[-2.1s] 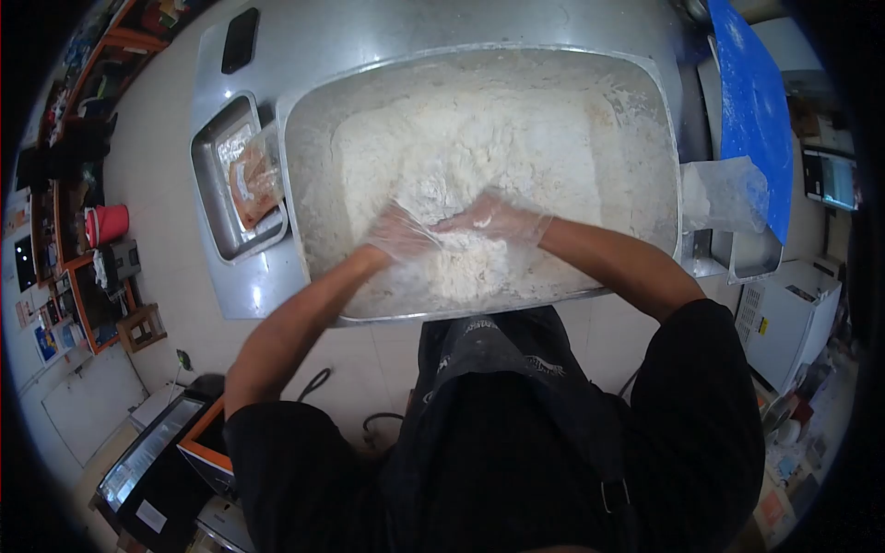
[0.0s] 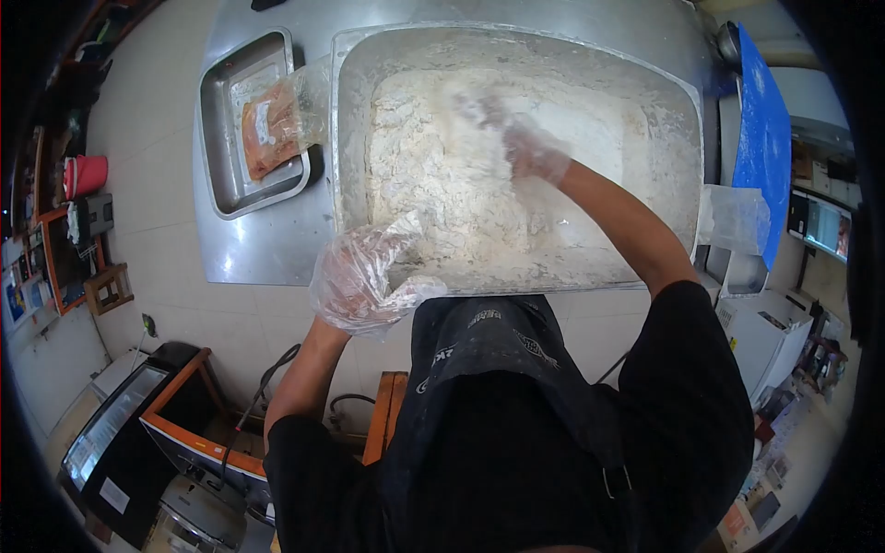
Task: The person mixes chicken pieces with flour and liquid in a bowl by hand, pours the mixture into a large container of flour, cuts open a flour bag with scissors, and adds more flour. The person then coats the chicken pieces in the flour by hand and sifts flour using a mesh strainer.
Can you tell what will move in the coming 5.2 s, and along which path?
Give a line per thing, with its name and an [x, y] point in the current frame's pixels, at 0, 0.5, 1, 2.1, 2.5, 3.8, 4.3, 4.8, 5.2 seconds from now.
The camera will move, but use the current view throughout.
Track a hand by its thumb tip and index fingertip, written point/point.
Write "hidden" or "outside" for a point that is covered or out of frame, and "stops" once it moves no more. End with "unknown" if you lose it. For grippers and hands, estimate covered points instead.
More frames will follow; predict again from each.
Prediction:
round mesh strainer with black handle: hidden hidden hidden hidden [739, 451] [739, 451] [739, 451] [736, 462] [733, 473]
large steel tub of flour: [514, 163] hidden hidden [592, 209] stops
right hand: [490, 127]/[468, 119] [429, 143]/[419, 117] [482, 123]/[490, 92] [478, 230]/[478, 204] [749, 395]/[748, 385] [735, 432]/[737, 433] [728, 436]/[727, 436] [735, 437]/[726, 441] [731, 423]/[727, 429]

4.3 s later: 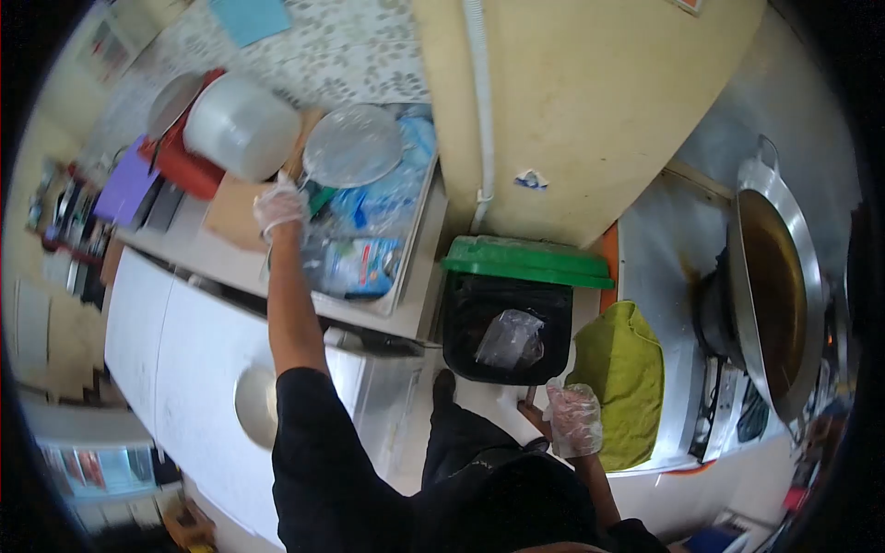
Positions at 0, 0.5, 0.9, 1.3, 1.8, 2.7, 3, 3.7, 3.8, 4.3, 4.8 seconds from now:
round mesh strainer with black handle: [353, 147] [576, 274] [744, 412] [770, 513] hidden hidden hidden hidden hidden hidden hidden
left hand: [291, 188]/[286, 186] [531, 223]/[529, 210] [703, 514]/[703, 502] [724, 534]/[722, 524] unknown
right hand: [553, 399]/[556, 399] [564, 434]/[593, 410] [646, 526]/[663, 515] [740, 545]/[737, 535] unknown

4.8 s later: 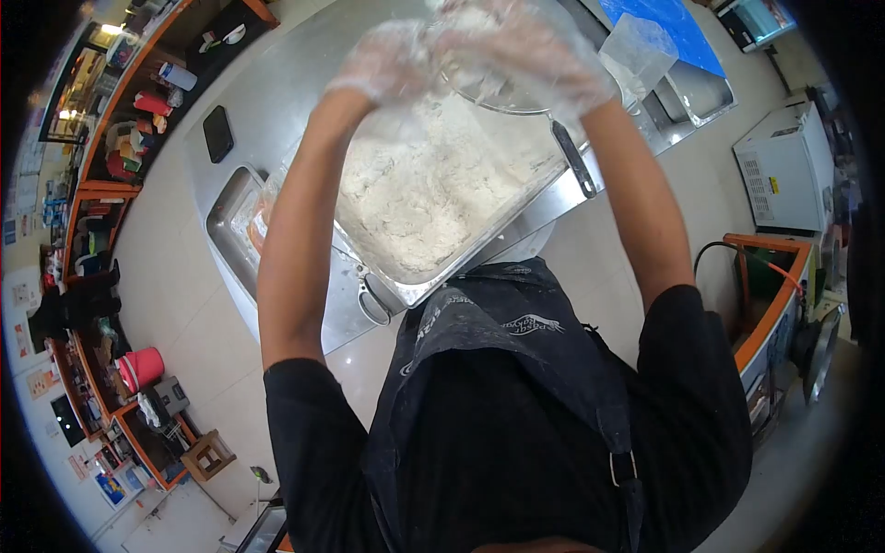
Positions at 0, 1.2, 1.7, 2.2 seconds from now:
handful of flour-coated chicken pieces: [463, 25] [497, 63] stops
left hand: [436, 68]/[419, 36] [406, 209]/[393, 186] [363, 170]/[362, 158] [389, 176]/[385, 164]
right hand: [455, 48]/[439, 24] [432, 243]/[405, 180] [439, 164]/[434, 147] [415, 171]/[419, 154]

